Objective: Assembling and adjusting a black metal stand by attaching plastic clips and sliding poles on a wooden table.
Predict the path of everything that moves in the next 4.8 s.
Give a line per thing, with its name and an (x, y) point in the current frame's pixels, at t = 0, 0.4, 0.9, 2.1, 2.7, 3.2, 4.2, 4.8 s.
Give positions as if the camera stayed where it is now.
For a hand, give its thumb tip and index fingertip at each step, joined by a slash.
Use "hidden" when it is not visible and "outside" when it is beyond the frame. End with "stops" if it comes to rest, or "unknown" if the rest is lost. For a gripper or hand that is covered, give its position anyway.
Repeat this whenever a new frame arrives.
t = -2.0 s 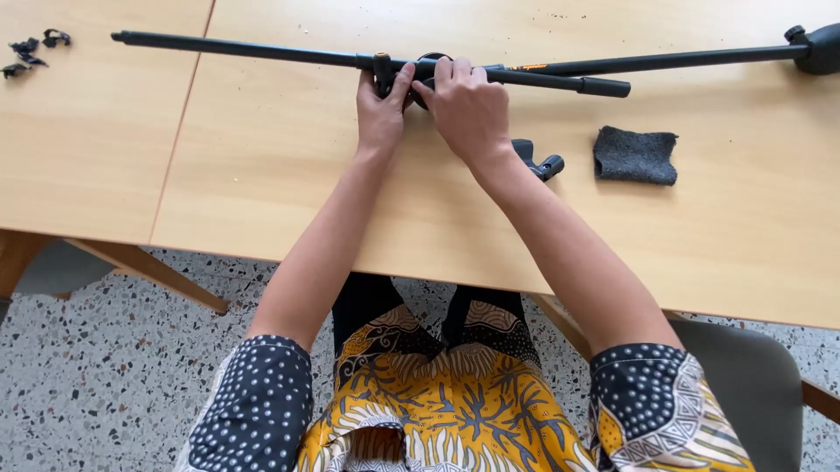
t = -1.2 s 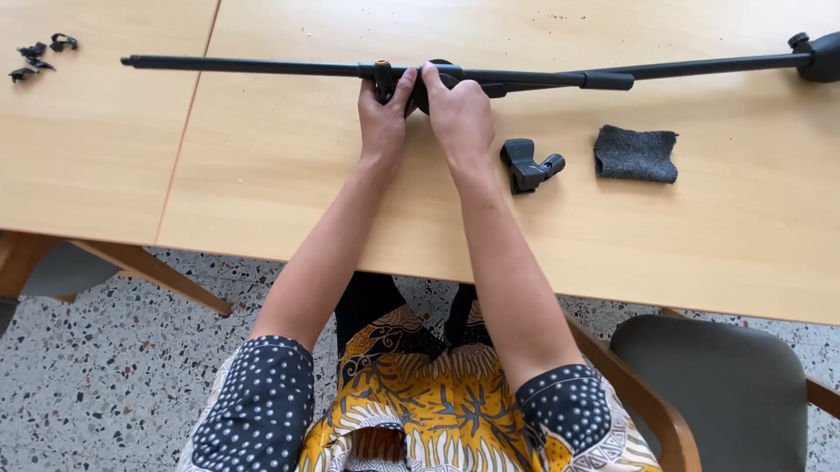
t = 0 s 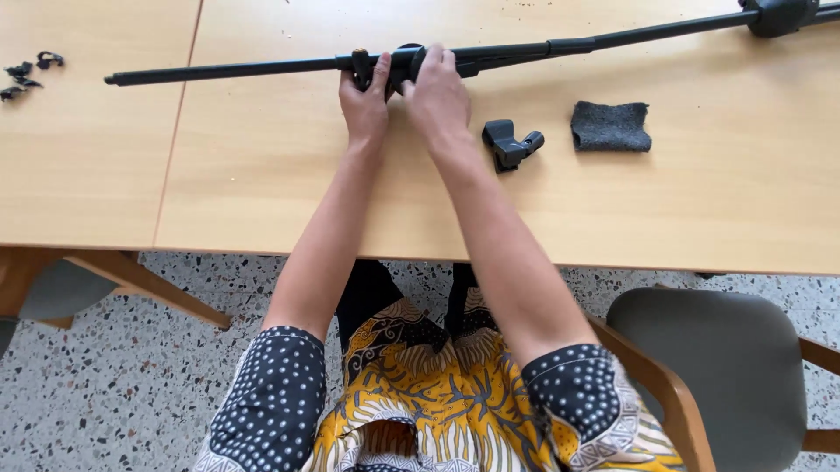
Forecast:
thin black boom rod: (354, 62) (353, 64) (356, 65) (434, 59) (480, 53) (500, 49) (640, 69) (634, 61)
black microphone clip with brass thread: (362, 69) (360, 70) (360, 73) (340, 124) (292, 42) (347, 60) (302, 81) (349, 34)
short black plastic sleeve: (344, 62) (342, 64) (342, 68) (308, 69) stops
left hand: (383, 54)/(373, 54) (381, 56)/(370, 55) (380, 58)/(369, 57) (357, 108)/(354, 113) (314, 36)/(295, 26) (366, 55)/(353, 36) (307, 87)/(311, 74) (369, 32)/(358, 35)
right hand: (404, 82)/(428, 58) (406, 71)/(419, 66) (433, 66)/(425, 71) (513, 46)/(513, 35) (476, 67)/(481, 44) (503, 54)/(502, 41) (624, 75)/(620, 66) (470, 66)/(480, 32)

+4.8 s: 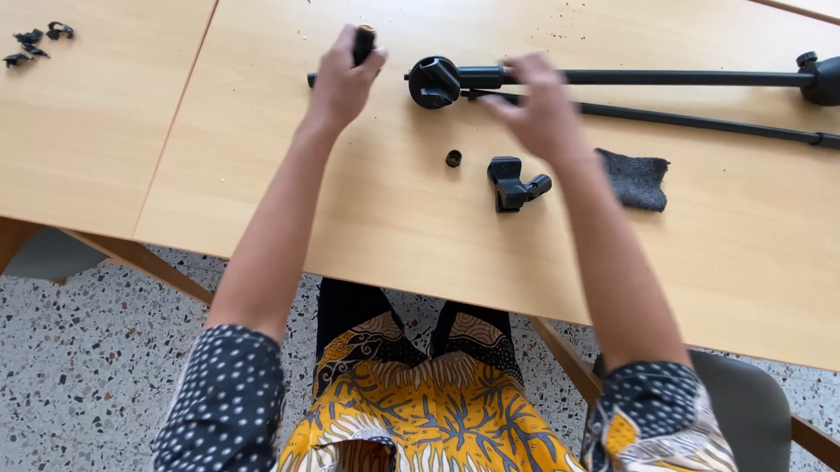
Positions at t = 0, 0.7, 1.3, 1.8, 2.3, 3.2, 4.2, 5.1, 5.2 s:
black microphone stand with pivot joint: (643, 77) (630, 67) (634, 74) (627, 76) (619, 63) (634, 58) (636, 69) stops
black microphone clip with brass thread: (361, 50) (376, 59) (376, 60) (386, 61) (385, 57) (381, 49) (387, 61) (377, 71) (375, 69)
left hand: (382, 50)/(372, 51) (387, 53)/(386, 49) (374, 58)/(387, 43) (404, 70)/(404, 57) (419, 73)/(404, 66) (420, 63)/(403, 56) (395, 76)/(407, 33) (376, 69)/(371, 65) (373, 74)/(363, 60)
right hand: (483, 100)/(499, 66) (451, 102)/(441, 45) (444, 92)/(453, 58) (452, 87)/(454, 58) (456, 94)/(448, 18) (456, 64)/(454, 43) (444, 76)/(446, 61) stops

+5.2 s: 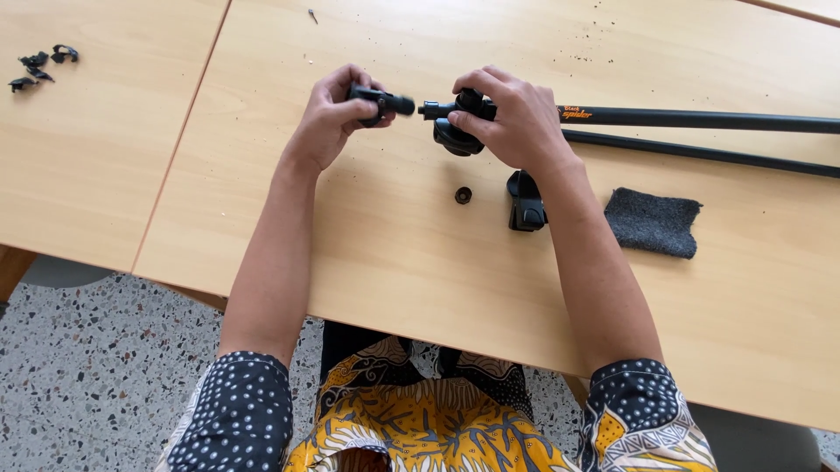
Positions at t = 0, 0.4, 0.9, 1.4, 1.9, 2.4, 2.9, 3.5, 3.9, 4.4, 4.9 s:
black microphone stand with pivot joint: (667, 118) (669, 117) (669, 117) (669, 118) (669, 118) (670, 119) (680, 122) (698, 123) stops
left hand: (375, 109)/(365, 94) (387, 115)/(385, 100) (386, 129)/(390, 115) (389, 119)/(395, 95) (409, 124)/(400, 101) (374, 105)/(359, 62) (410, 106)/(400, 111) (394, 103)/(390, 89) (396, 105)/(403, 102) (385, 84)/(389, 79) (385, 87)/(382, 74)

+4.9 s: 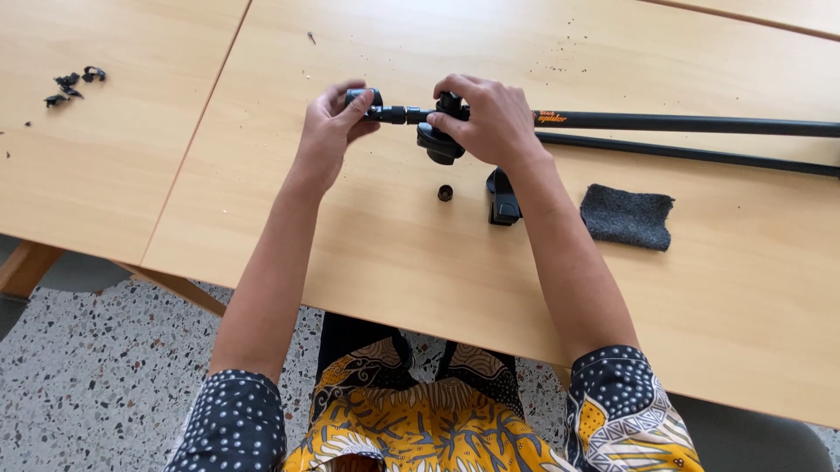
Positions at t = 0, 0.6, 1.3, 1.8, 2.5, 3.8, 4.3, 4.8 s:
black microphone stand with pivot joint: (648, 122) (629, 125) (628, 126) (629, 126) (624, 128) (628, 129) stops
left hand: (368, 94)/(368, 84) (375, 104)/(376, 106) (374, 99)/(369, 97) (390, 102)/(404, 116) (383, 105)/(392, 118) (384, 104)/(395, 137) (379, 97)/(396, 125) (377, 112)/(388, 121)
right hand: (431, 116)/(439, 97) (416, 132)/(425, 113) (417, 129)/(451, 113) (422, 112)/(468, 127) (422, 102)/(471, 136) (421, 105)/(474, 134) (524, 130)/(522, 120) (477, 125)/(491, 111)

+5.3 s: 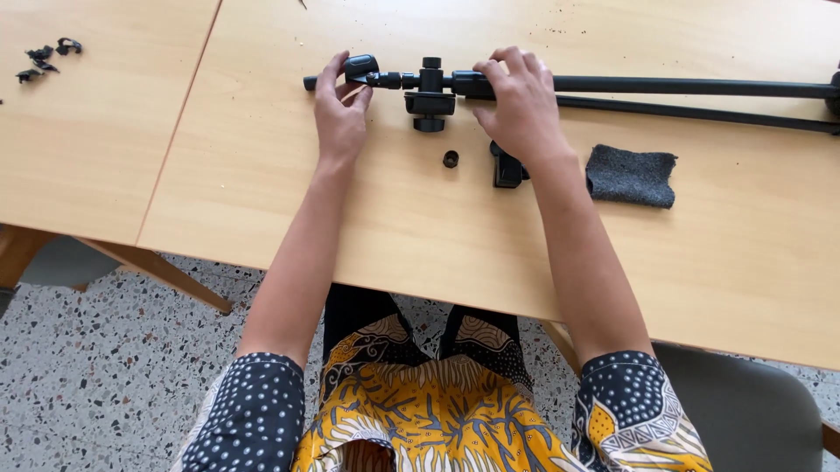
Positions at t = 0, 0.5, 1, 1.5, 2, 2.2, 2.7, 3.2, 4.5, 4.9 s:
black microphone stand with pivot joint: (640, 85) (641, 66) (635, 65) stops
thin black boom rod: (667, 110) (667, 110) (667, 110) (667, 110) (667, 110) (667, 110) (659, 116) (654, 107) (620, 101) (607, 105)
left hand: (368, 87)/(348, 52) (363, 76)/(354, 68) (360, 88)/(358, 56) (369, 90)/(360, 62) (422, 118)/(424, 112) (424, 114)/(426, 98) (418, 106)/(415, 75) (415, 103)/(411, 82) stops
right hand: (475, 109)/(478, 67) (479, 80)/(474, 58) (477, 81)/(474, 56) (506, 85)/(512, 66) (588, 137)/(576, 115) (581, 123)/(584, 96) (578, 113)/(568, 104) (584, 107)/(572, 94) (550, 99)/(548, 85) (560, 107)/(558, 80)

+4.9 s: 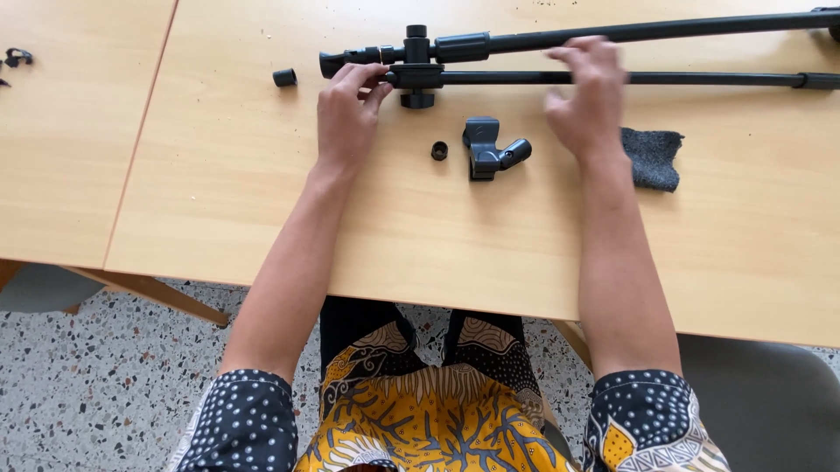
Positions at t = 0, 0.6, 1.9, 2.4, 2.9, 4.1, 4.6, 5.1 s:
black microphone stand with pivot joint: (626, 31) (626, 31) (626, 31) (637, 16) (637, 19) (642, 39) stops
thin black boom rod: (606, 77) (530, 65) (475, 59) (475, 50) (469, 45) (469, 69) stops
left hand: (389, 85)/(388, 68) (336, 83)/(330, 55) (305, 72)/(311, 66) (317, 39)/(333, 51) (323, 36)/(316, 39) (283, 20)/(323, 26) (292, 36)/(327, 36) (375, 81)/(368, 49)
right hand: (554, 84)/(550, 54) (620, 79)/(656, 59) (569, 78)/(582, 54) (562, 79)/(575, 57) (559, 70)/(571, 56) (557, 66)/(574, 30) (539, 80)/(566, 26) (551, 78)/(551, 68)

